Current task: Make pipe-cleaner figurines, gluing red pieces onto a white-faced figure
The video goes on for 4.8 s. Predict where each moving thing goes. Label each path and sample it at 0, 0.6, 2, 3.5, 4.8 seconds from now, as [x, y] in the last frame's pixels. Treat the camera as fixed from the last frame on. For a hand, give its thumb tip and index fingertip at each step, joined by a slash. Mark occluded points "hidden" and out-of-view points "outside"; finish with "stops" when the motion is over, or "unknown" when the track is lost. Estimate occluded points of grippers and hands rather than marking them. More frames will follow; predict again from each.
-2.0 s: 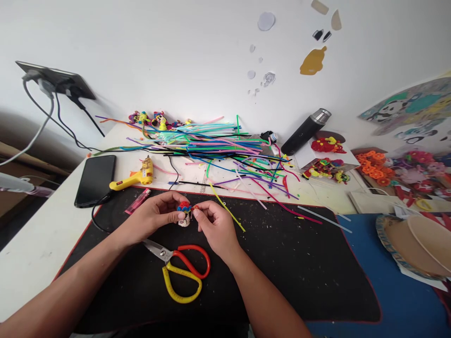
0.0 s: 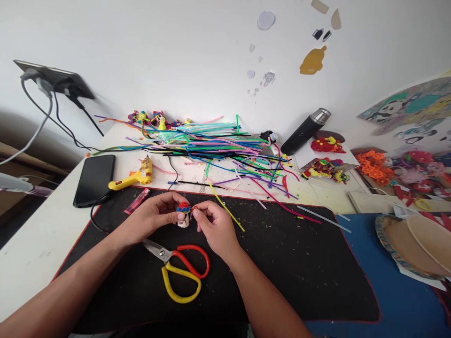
white-faced pipe-cleaner figurine head: [183, 214] [183, 213] [183, 214] [182, 207] [174, 201]
left hand: [187, 214]/[187, 207] [187, 214]/[187, 207] [188, 214]/[188, 207] [185, 209]/[184, 201] [178, 199]/[178, 194]
right hand: [194, 210]/[192, 213] [193, 210]/[191, 214] [194, 211]/[192, 213] [193, 209]/[194, 206] [202, 211]/[202, 215]

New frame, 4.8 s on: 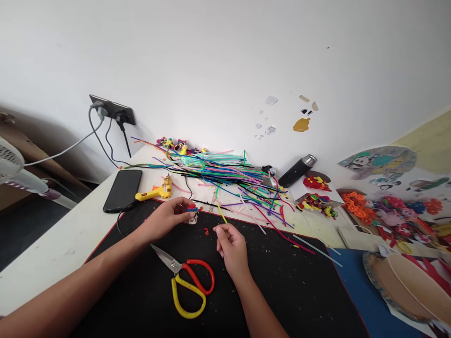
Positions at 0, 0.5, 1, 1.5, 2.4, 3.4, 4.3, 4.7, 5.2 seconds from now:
white-faced pipe-cleaner figurine head: [192, 215] [203, 217] stops
small red pipe-cleaner piece: [206, 231] [206, 231] [206, 231] [206, 231] [204, 237] [195, 230] [196, 230] [195, 231] [149, 211]
left hand: [198, 213]/[194, 210] [207, 215]/[206, 208] [203, 211]/[201, 205] [194, 221]/[195, 216] [189, 219]/[191, 218] [199, 232]/[196, 240] [197, 228]/[194, 237] [196, 229]/[191, 239] [151, 210]/[148, 216]
right hand: [217, 225]/[213, 231] [218, 229]/[212, 234] [213, 232]/[209, 235] [209, 231]/[206, 230] [207, 236]/[205, 236] [197, 228]/[198, 232] [198, 228]/[200, 234] [195, 231]/[198, 238] [165, 226]/[165, 224]

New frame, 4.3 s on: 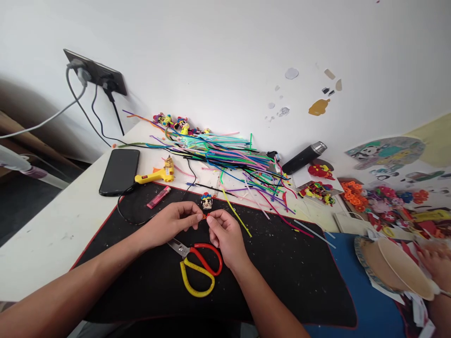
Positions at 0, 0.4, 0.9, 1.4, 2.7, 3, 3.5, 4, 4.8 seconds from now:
small red pipe-cleaner piece: [204, 216] [204, 217] [152, 195] [151, 201] [196, 200] [217, 187] [211, 191] [215, 198] [218, 202]
pink lighter: [159, 197] [159, 197] [159, 197] [159, 195] [208, 231] [219, 220] [222, 222] [224, 223] [228, 224]
left hand: [207, 215]/[202, 223] [206, 216]/[199, 225] [155, 194]/[151, 201] [152, 200]/[153, 204] [198, 199]/[193, 207] [223, 188]/[212, 194] [216, 191]/[208, 196] [218, 198]/[212, 200] [219, 203]/[213, 206]
right hand: [207, 215]/[208, 220] [204, 217]/[206, 223] [173, 212]/[171, 209] [154, 200]/[152, 207] [204, 222]/[196, 230] [218, 210]/[205, 210] [223, 212]/[207, 211] [223, 213]/[208, 214] [223, 213]/[211, 219]

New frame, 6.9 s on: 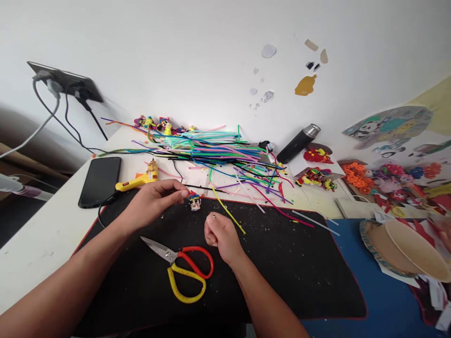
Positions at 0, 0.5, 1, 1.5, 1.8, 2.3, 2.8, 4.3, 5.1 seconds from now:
small red pipe-cleaner piece: [191, 193] [185, 187] [191, 202] [179, 234] [179, 227] [97, 205] [115, 188] [182, 208] [192, 223]
pink lighter: [213, 218] [217, 218] [218, 214] [218, 210] stops
yellow hot glue gun: [143, 177] [143, 177] [143, 177] [143, 177] [143, 177] [160, 174] [169, 184] [215, 189] [227, 197]
left hand: [192, 193]/[186, 199] [185, 186]/[182, 193] [190, 201]/[189, 208] [176, 231]/[179, 238] [177, 226]/[178, 234] [92, 195]/[113, 209] [114, 186]/[127, 190] [185, 210]/[189, 211] [191, 222]/[197, 228]
right hand: [206, 215]/[209, 233] [208, 217]/[209, 216] [199, 215]/[196, 216] [135, 195]/[136, 185] [134, 184]/[136, 183] [150, 187]/[153, 177] [158, 202]/[149, 188] [208, 212]/[208, 211] [231, 200]/[219, 204]

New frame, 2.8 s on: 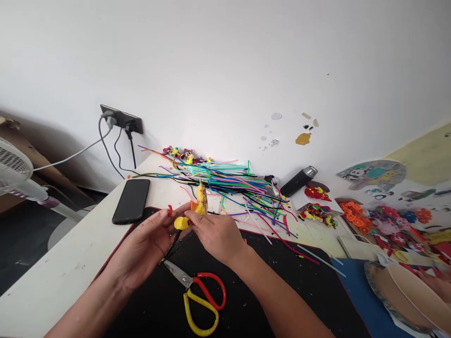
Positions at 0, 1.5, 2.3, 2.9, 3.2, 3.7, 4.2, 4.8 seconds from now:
small red pipe-cleaner piece: [170, 209] [222, 229] [222, 243] [216, 192] [217, 195] [226, 197] stops
yellow hot glue gun: [196, 208] [236, 216] [244, 224] [242, 212] [240, 216] [244, 216] stops
left hand: [171, 208]/[176, 211] [227, 230]/[224, 232] [224, 242]/[224, 249] [219, 191]/[214, 197] [219, 195]/[214, 202] [229, 196]/[220, 202] [227, 199]/[217, 204] [229, 200]/[219, 204]
right hand: [190, 224]/[183, 210] [236, 235]/[231, 235] [250, 227]/[238, 230] [238, 214]/[228, 214] [235, 219]/[226, 216] [250, 212]/[234, 220] [248, 213]/[235, 226] [247, 213]/[235, 228]

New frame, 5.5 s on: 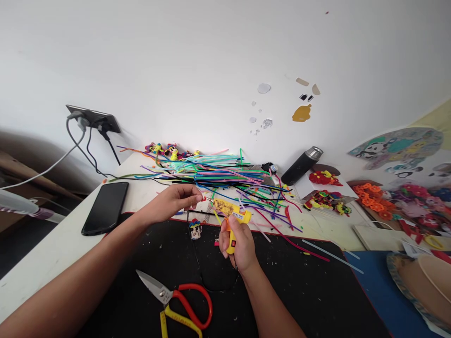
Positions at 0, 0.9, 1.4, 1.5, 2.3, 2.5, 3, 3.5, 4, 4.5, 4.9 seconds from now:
small red pipe-cleaner piece: [204, 198] [203, 196] [203, 195] [203, 195] [203, 196] [203, 196] [204, 196] [167, 179] [129, 198] [110, 212] [124, 218]
yellow hot glue gun: [231, 216] [231, 216] [231, 217] [231, 217] [231, 217] [231, 217] [231, 217] [194, 232] [128, 232] [121, 224] [99, 246]
left hand: [206, 197]/[200, 204] [206, 196]/[199, 203] [205, 195]/[199, 202] [205, 195]/[199, 202] [205, 195]/[199, 202] [205, 195]/[199, 201] [204, 195]/[198, 202] [164, 178]/[160, 188] [123, 197]/[127, 207] [102, 212]/[115, 222] [118, 218]/[123, 228]
right hand: [232, 214]/[220, 231] [231, 214]/[219, 231] [230, 215]/[219, 232] [230, 215]/[219, 232] [229, 215]/[219, 232] [229, 215]/[219, 232] [229, 214]/[218, 232] [189, 236]/[186, 246] [139, 238]/[150, 230] [122, 230]/[146, 221] [148, 232]/[154, 232]

